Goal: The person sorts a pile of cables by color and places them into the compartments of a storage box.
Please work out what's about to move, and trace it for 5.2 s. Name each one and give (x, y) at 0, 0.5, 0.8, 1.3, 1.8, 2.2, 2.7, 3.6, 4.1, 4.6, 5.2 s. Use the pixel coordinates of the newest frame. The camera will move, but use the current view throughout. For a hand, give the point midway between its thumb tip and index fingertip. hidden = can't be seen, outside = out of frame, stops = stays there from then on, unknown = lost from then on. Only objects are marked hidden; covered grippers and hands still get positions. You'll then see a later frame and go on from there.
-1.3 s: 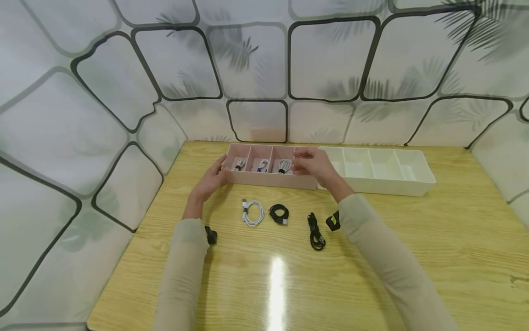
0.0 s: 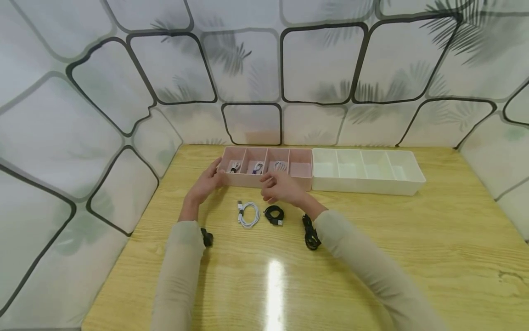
coiled white USB cable: (249, 214) (249, 214) (249, 214) (249, 214) (249, 215) (248, 215) (247, 215) (244, 206) (251, 191) (264, 183) (281, 168)
right hand: (260, 186) (251, 199) (250, 202) (251, 201) (251, 201) (251, 202) (253, 206) (250, 196) (258, 183) (272, 174) (290, 160)

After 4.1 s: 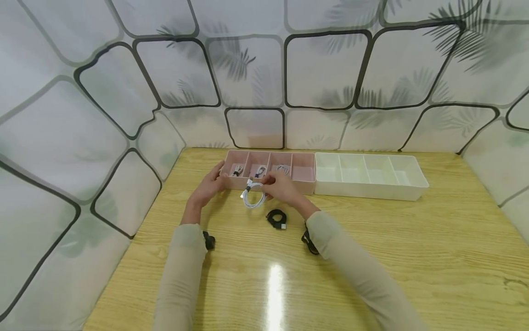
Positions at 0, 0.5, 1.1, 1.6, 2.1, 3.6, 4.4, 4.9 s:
coiled white USB cable: (254, 195) (266, 187) (284, 172) (302, 166) (303, 168) (299, 171) stops
right hand: (261, 187) (275, 178) (293, 164) (310, 158) (311, 159) (309, 159) (315, 157) (321, 162)

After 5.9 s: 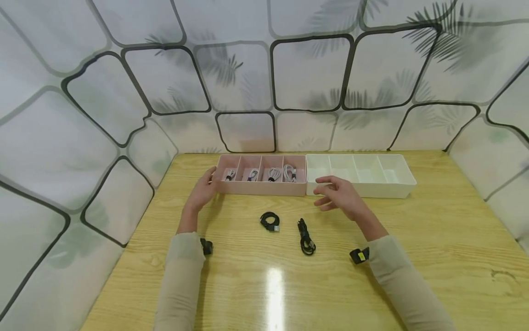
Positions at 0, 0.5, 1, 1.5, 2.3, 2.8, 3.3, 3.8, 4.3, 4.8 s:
long bundled black cable: (306, 237) (306, 237) (306, 237) (306, 237) (311, 235) (311, 233) (308, 226) (312, 214) (315, 204) (318, 191)
right hand: (316, 184) (309, 205) (303, 221) (300, 225) (307, 230) (306, 227) (305, 219) (310, 208) (313, 199) (319, 186)

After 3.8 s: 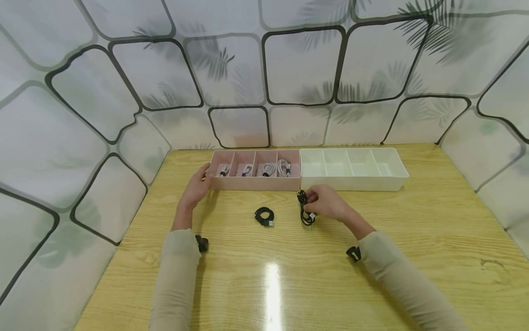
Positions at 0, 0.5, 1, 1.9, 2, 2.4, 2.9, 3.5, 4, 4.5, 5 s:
long bundled black cable: (306, 209) (309, 199) (312, 186) (321, 161) (320, 161) (320, 160) (319, 162) (317, 169) stops
right hand: (304, 203) (307, 194) (313, 180) (321, 158) (321, 158) (321, 157) (320, 157) (323, 154) (326, 152) (322, 155) (310, 170)

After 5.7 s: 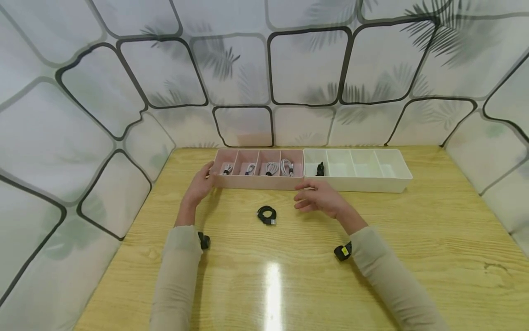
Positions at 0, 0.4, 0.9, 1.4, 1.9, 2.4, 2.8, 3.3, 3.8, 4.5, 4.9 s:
round coiled black USB cable: (267, 215) (267, 215) (267, 215) (268, 216) (270, 211) (277, 209) (291, 197) (313, 184) (333, 174) (346, 164) (344, 164)
right hand: (296, 191) (283, 205) (273, 209) (272, 213) (274, 206) (280, 203) (295, 191) (320, 180) (339, 171) (353, 162) (350, 161)

